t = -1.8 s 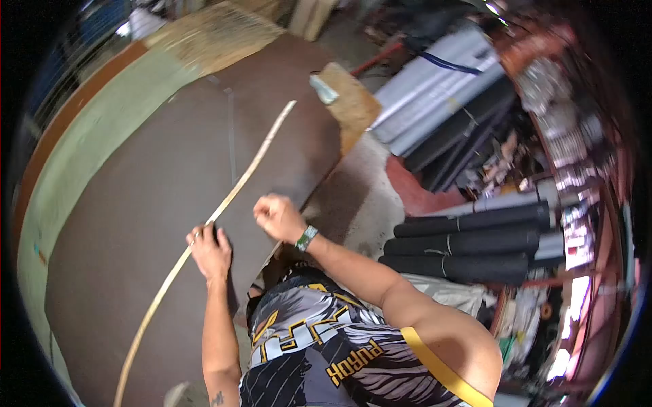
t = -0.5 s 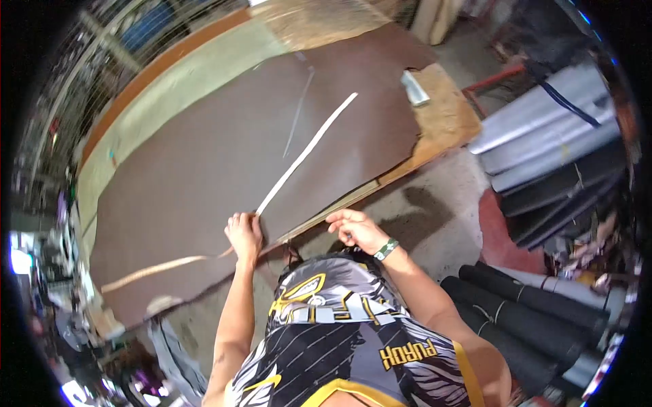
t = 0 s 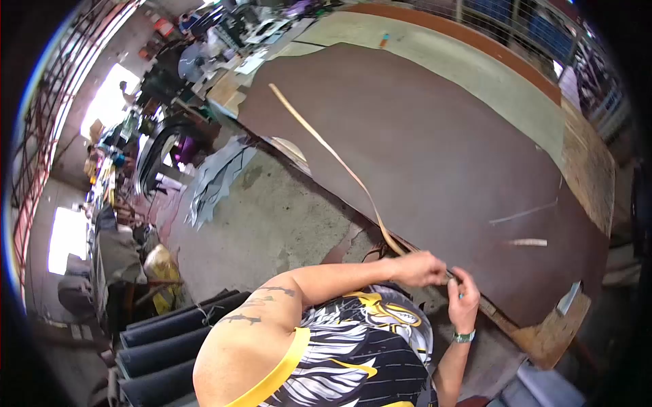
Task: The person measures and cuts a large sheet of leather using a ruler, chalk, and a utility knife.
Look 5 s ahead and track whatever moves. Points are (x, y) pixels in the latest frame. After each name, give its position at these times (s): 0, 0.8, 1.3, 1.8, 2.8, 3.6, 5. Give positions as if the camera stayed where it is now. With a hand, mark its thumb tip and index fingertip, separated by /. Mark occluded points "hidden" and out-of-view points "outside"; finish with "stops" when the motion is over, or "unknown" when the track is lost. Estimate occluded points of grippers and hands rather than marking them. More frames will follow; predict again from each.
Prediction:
tan measuring tape: (392, 244) (324, 183) (345, 208) (311, 158) (312, 151) (301, 137) (370, 183)
left hand: (439, 281)/(437, 276) (365, 211)/(371, 217) (262, 149)/(257, 148) (243, 117)/(242, 120) (238, 110)/(236, 113) (240, 102)/(236, 101) (248, 98)/(240, 101)
right hand: (454, 282)/(457, 272) (446, 281)/(450, 286) (513, 343)/(514, 354) (498, 282)/(504, 293) (458, 246)/(464, 255) (470, 245)/(473, 253) (471, 256)/(480, 263)

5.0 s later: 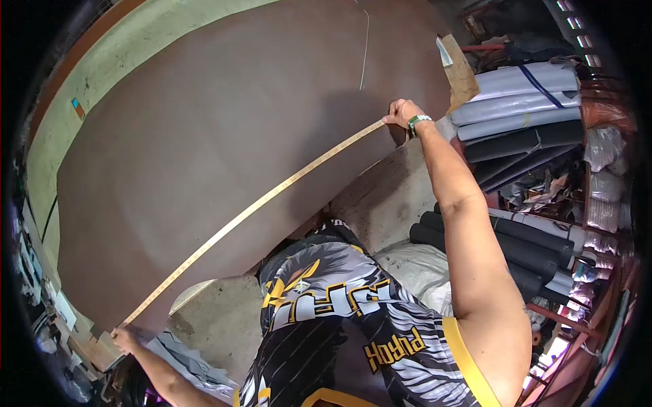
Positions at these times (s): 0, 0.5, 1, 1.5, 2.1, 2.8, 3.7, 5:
tan measuring tape: (265, 199) (311, 169) (350, 147) (345, 145) (329, 155) (329, 154) (329, 155) (502, 131)
small piece of chalk: hidden hidden hidden hidden (384, 127) (364, 91) (400, 150) hidden
left hand: (112, 325)/(114, 335) (386, 146)/(383, 135) (385, 141)/(381, 130) (381, 140)/(377, 127) (376, 141)/(374, 132) (375, 142)/(374, 131) (376, 141)/(373, 129) (500, 126)/(497, 123)
right hand: (384, 122)/(392, 116) (385, 121)/(390, 117) (427, 106)/(433, 104) (449, 80)/(445, 73) (387, 126)/(382, 125) (366, 91)/(365, 90) (404, 153)/(405, 151) (505, 110)/(501, 107)

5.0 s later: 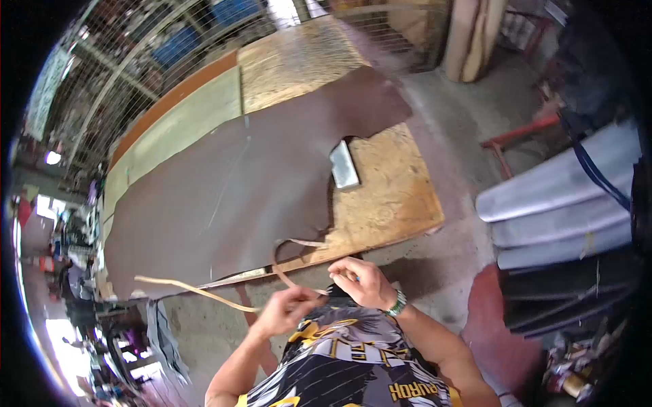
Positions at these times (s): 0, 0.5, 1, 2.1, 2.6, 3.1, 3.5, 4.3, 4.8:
tan measuring tape: (250, 309) (376, 241) (411, 214) (319, 177) (319, 191) (332, 227) (344, 251) (499, 89) outside
left hand: (313, 304)/(317, 297) (341, 247)/(339, 241) (403, 212)/(397, 210) (221, 256)/(224, 259) (222, 254)/(221, 256) (226, 258)/(226, 256) (227, 267)/(228, 268) unknown
right hand: (336, 278)/(334, 271) (427, 219)/(426, 214) (405, 206)/(398, 207) (418, 85)/(423, 85) (446, 106)/(448, 106) (468, 169)/(473, 169) (506, 204)/(511, 203) (519, 225)/(515, 220) (481, 321)/(476, 312)

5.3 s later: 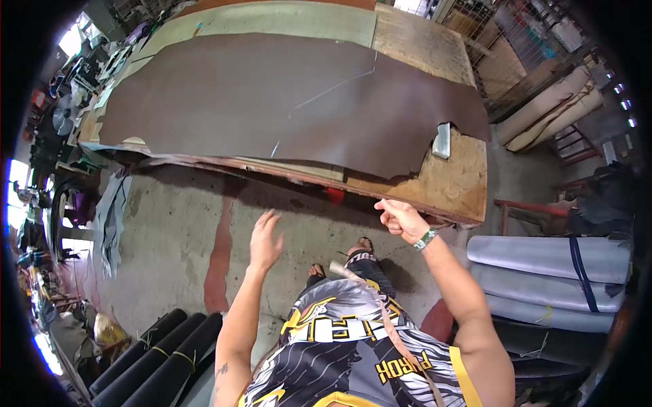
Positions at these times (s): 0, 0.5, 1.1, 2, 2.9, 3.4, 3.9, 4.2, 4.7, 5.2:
large brown leather sheet: (280, 100) (291, 99) (264, 72) (259, 99) (236, 105) stops
left hand: (283, 235)/(278, 217) (335, 155)/(348, 135) (271, 32)/(270, 42) (259, 82)/(252, 95) (252, 157)/(240, 156) (259, 184)/(256, 176) (163, 179)/(168, 176) (134, 147)/(139, 141) (139, 104)/(143, 103) (151, 63)/(150, 64)
right hand: (384, 201)/(378, 209) (396, 168)/(381, 172) (390, 147)/(391, 153) (378, 139)/(377, 129) (373, 143)/(375, 136) (238, 150)/(236, 148) (148, 167)/(153, 164) (121, 143)/(125, 143) (143, 100)/(147, 101) (183, 34)/(187, 37)

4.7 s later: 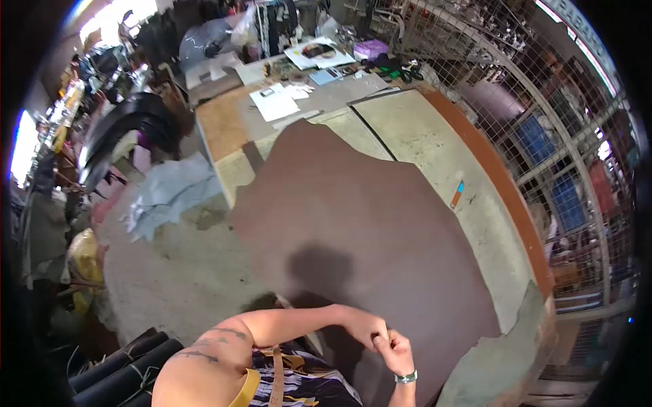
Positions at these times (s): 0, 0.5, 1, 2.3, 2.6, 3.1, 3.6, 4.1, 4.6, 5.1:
blue and orange utility knife: (457, 194) (457, 194) (463, 193) outside outside outside outside outside stops
left hand: (371, 350)/(374, 349) (395, 197)/(393, 193) (396, 194)/(393, 192) outside outside outside outside outside outside outside
right hand: (376, 337)/(378, 340) (459, 214)/(456, 220) (461, 202)/(466, 206) outside outside outside outside outside stops

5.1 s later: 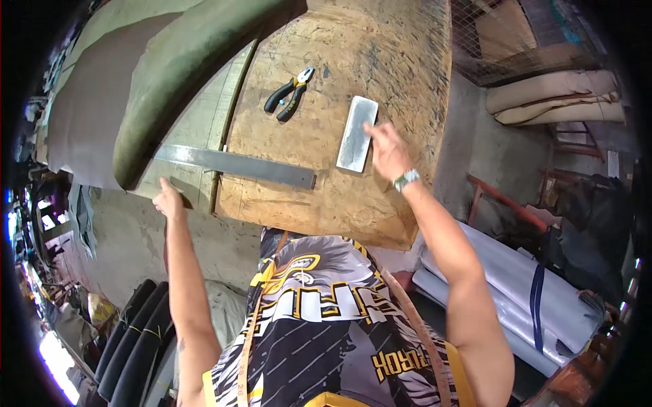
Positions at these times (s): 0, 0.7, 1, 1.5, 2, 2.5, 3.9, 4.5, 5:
large brown leather sheet: (127, 92) (127, 92) (127, 92) (127, 92) (127, 92) (127, 92) (107, 83) (137, 111) (142, 115)
blue and orange utility knife: (372, 130) (378, 116) (371, 117) (365, 119) (368, 121) (385, 105) (380, 294) (344, 309) (279, 310)
left hand: (161, 177)/(161, 194) (170, 174)/(154, 203) (169, 176)/(153, 205) (169, 174)/(153, 204) (170, 174)/(153, 203) (171, 173)/(154, 202) (101, 103)/(114, 94) (193, 208)/(192, 203) (149, 203)/(143, 181)
right hand: (378, 142)/(366, 130) (385, 124)/(376, 107) (377, 129)/(366, 114) (373, 134)/(360, 120) (379, 132)/(363, 118) (389, 106)/(386, 97) (368, 298)/(388, 294) (341, 310)/(356, 297) (269, 308)/(272, 277)

